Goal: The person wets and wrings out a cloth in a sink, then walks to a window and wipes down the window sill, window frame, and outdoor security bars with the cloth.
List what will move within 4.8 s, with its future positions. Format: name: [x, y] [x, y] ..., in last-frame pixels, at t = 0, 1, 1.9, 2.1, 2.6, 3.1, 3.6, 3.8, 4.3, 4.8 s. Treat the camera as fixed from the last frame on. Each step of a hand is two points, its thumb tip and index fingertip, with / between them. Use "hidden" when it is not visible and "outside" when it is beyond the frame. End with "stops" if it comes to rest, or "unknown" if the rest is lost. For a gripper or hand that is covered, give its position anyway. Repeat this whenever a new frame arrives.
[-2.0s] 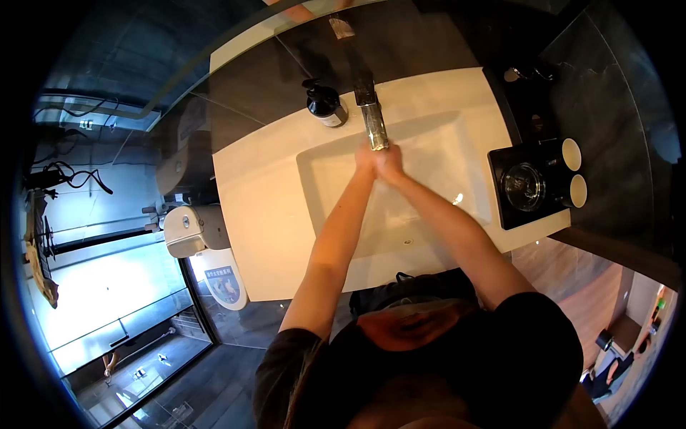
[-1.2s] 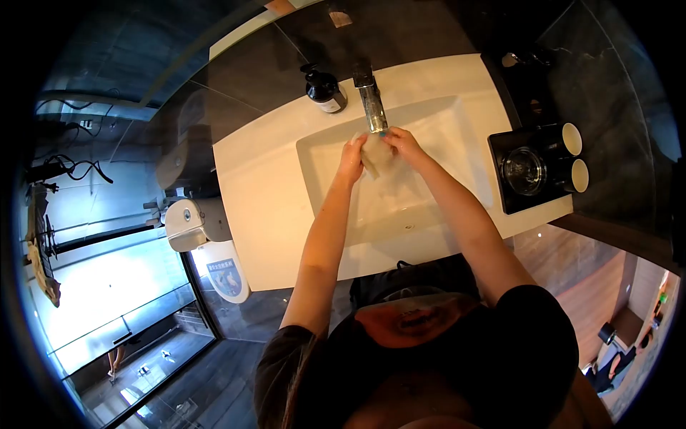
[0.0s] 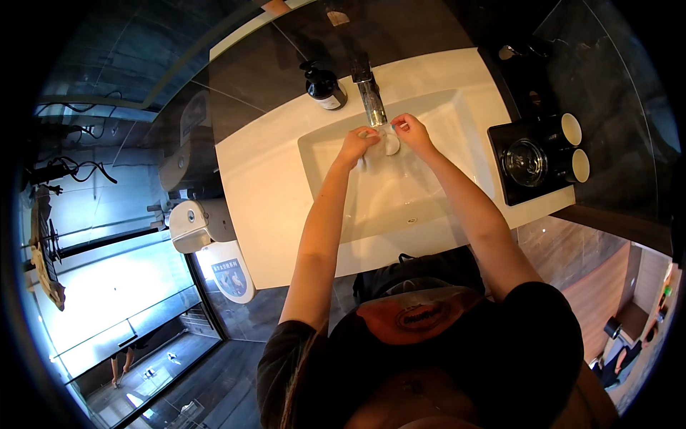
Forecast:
white cloth: [379, 143] [377, 146] [375, 145] [399, 142] [395, 142] [392, 142] [395, 147] [394, 138] [412, 121] [399, 151]
left hand: [379, 138]/[377, 136] [376, 134]/[374, 131] [373, 131]/[373, 126] [388, 115]/[387, 107] [384, 122]/[380, 127] [389, 117]/[382, 118] [387, 124]/[393, 128] [366, 122]/[379, 124] [372, 121]/[376, 124] [371, 125]/[371, 124]
right hand: [394, 127]/[393, 123] [386, 133]/[387, 130] [379, 141]/[374, 127] [409, 133]/[406, 131] [387, 123]/[387, 126] [393, 118]/[388, 123] [395, 138]/[394, 137] [407, 127]/[408, 127] [450, 115]/[448, 113] [414, 147]/[411, 153]

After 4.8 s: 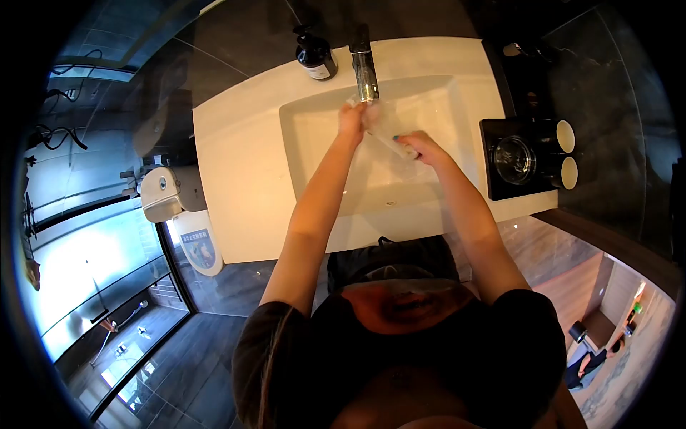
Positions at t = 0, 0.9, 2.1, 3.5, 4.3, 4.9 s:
white cloth: [386, 131] [394, 116] [397, 104] [396, 110] [353, 103] [376, 114]
left hand: [360, 101]/[360, 99] [376, 106]/[377, 109] [382, 101]/[378, 96] [349, 100]/[346, 101] [344, 101]/[349, 89] [343, 113]/[351, 110]
right hand: [402, 128]/[398, 134] [398, 94]/[388, 97] [420, 87]/[428, 81] [436, 127]/[441, 113] [380, 127]/[377, 104] [410, 107]/[399, 99]

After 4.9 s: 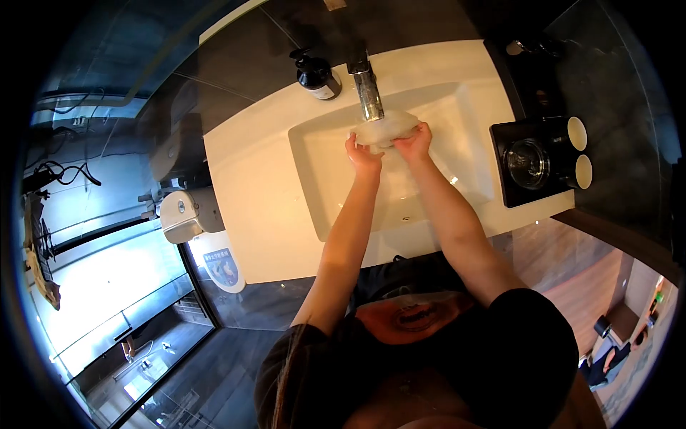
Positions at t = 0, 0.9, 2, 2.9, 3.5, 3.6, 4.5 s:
white cloth: [385, 130] [399, 124] [378, 128] [393, 123] [401, 129] [396, 134] [398, 157]
left hand: [351, 132]/[359, 128] [381, 101]/[380, 101] [358, 125]/[375, 116] [357, 113]/[367, 112] [374, 107]/[386, 106] [362, 109]/[380, 109] [360, 138]/[374, 141]
right hand: [418, 120]/[406, 112] [418, 111]/[410, 112] [390, 117]/[393, 115] [409, 110]/[407, 115] [394, 83]/[383, 56] [385, 87]/[359, 63] [422, 126]/[413, 135]

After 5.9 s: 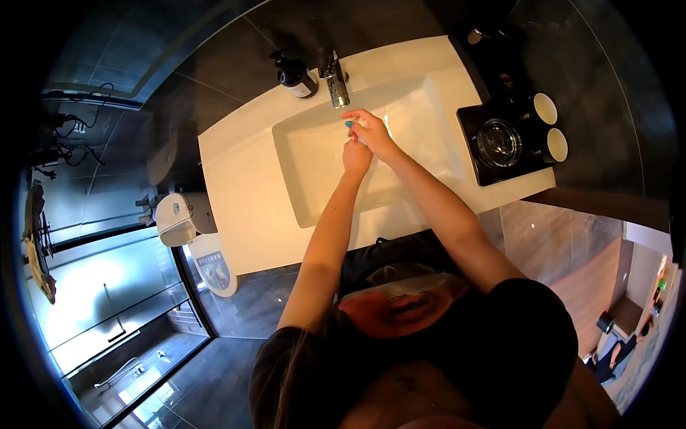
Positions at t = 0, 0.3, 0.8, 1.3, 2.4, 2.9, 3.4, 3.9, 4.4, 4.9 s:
white cloth: [355, 133] [365, 137] [381, 139] [403, 126] [394, 180] [517, 282] [553, 327] [608, 304] [622, 299] [621, 324]
left hand: [371, 143]/[363, 135] [374, 133]/[371, 132] [386, 144]/[379, 147] [399, 149]/[395, 138] [389, 194]/[383, 176] [519, 283]/[518, 277] [562, 320]/[562, 317] [606, 299]/[607, 298] [623, 298]/[624, 294] [625, 315]/[625, 316]
right hand: [348, 123]/[348, 125] [368, 106]/[366, 130] [388, 109]/[385, 130] [413, 102]/[414, 91] [405, 167]/[411, 157] [519, 284]/[525, 277] [559, 326]/[561, 324] [607, 303]/[607, 303] [619, 303]/[620, 301] [620, 330]/[619, 331]

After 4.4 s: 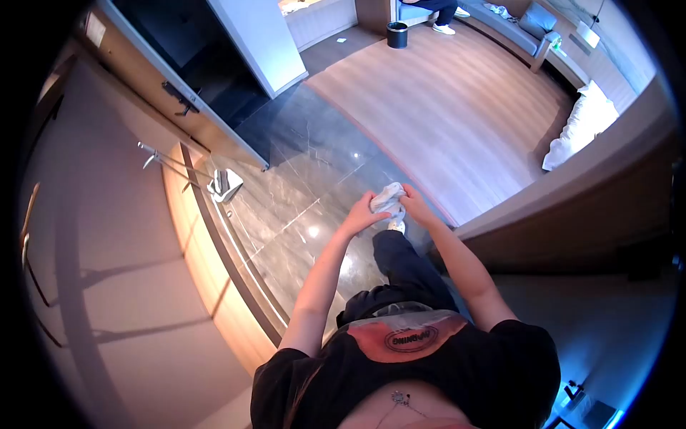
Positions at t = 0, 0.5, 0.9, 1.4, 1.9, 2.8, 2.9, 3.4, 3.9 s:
white cloth: [388, 199] [417, 113] [454, 74] [490, 61] [528, 80] [592, 125] [598, 133] [611, 168] [630, 212]
left hand: [386, 212]/[378, 202] [401, 111]/[402, 106] [445, 81]/[438, 81] [490, 50]/[497, 55] [534, 76]/[537, 79] [596, 126]/[596, 128] [597, 132]/[596, 133] [616, 169]/[615, 168] [635, 211]/[634, 211]
right hand: [397, 197]/[392, 189] [427, 107]/[429, 103] [477, 67]/[475, 67] [500, 70]/[495, 71] [536, 80]/[534, 82] [596, 128]/[595, 129] [598, 132]/[596, 133] [614, 174]/[614, 176] [631, 218]/[629, 218]

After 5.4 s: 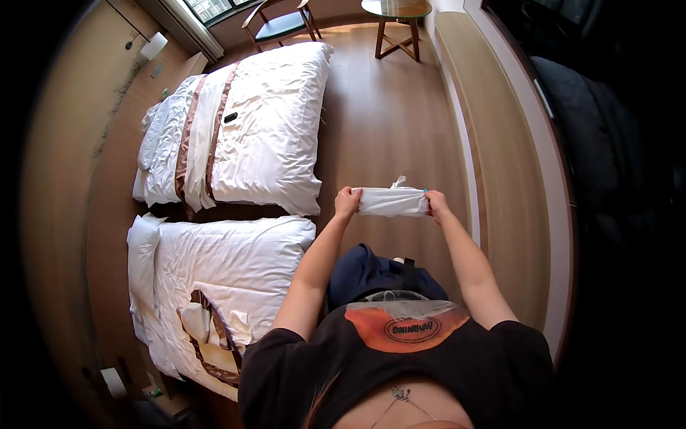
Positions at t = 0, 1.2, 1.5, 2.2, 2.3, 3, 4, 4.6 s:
white cloth: [391, 201] [359, 56] [367, 31] [355, 7] [349, 3] outside outside outside
left hand: [361, 189]/[357, 196] [340, 45]/[337, 48] [355, 34]/[354, 34] [341, 6]/[339, 7] [336, 3]/[335, 4] outside outside outside
right hand: [424, 192]/[423, 194] [375, 39]/[375, 41] [381, 27]/[382, 29] outside/[365, 1] outside outside outside outside

